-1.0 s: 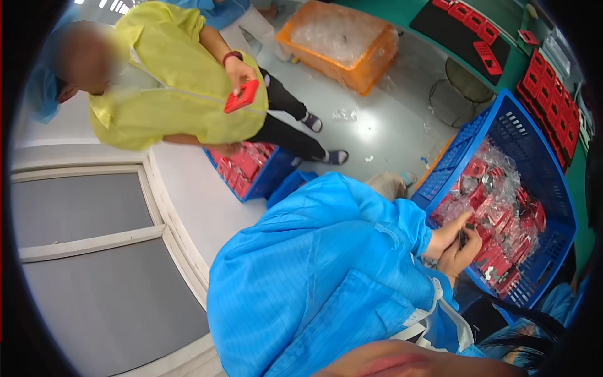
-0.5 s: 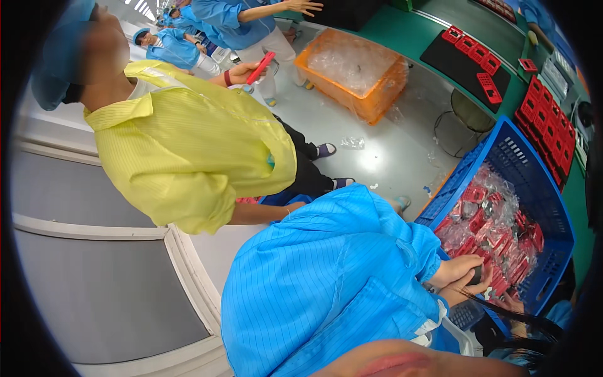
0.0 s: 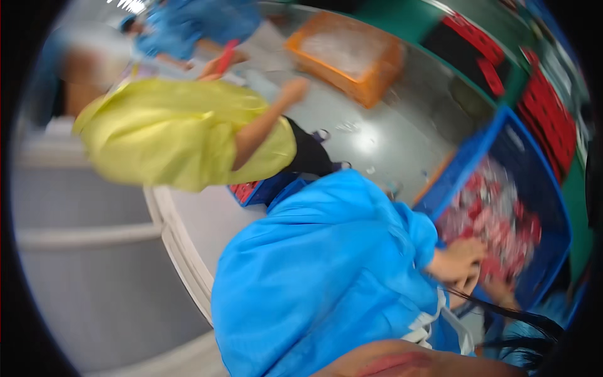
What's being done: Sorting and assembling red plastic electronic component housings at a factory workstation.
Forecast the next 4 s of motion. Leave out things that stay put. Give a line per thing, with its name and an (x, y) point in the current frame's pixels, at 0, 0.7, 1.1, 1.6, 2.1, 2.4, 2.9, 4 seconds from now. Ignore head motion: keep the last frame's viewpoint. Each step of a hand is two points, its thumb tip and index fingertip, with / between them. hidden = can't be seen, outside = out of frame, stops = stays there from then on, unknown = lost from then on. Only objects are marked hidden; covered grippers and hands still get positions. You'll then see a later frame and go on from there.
left hand: (473, 269)/(484, 253) (447, 189)/(450, 186) (452, 189)/(460, 161) (444, 190)/(452, 166) (446, 195)/(456, 172) (447, 195)/(456, 173) (449, 196)/(460, 173) (446, 159)/(451, 151)
right hand: (466, 260)/(477, 252) (463, 288)/(466, 285) (458, 235)/(463, 233) (473, 266)/(475, 272) (474, 270)/(474, 273) (467, 265)/(471, 270) (474, 257)/(475, 264) (505, 233)/(500, 241)

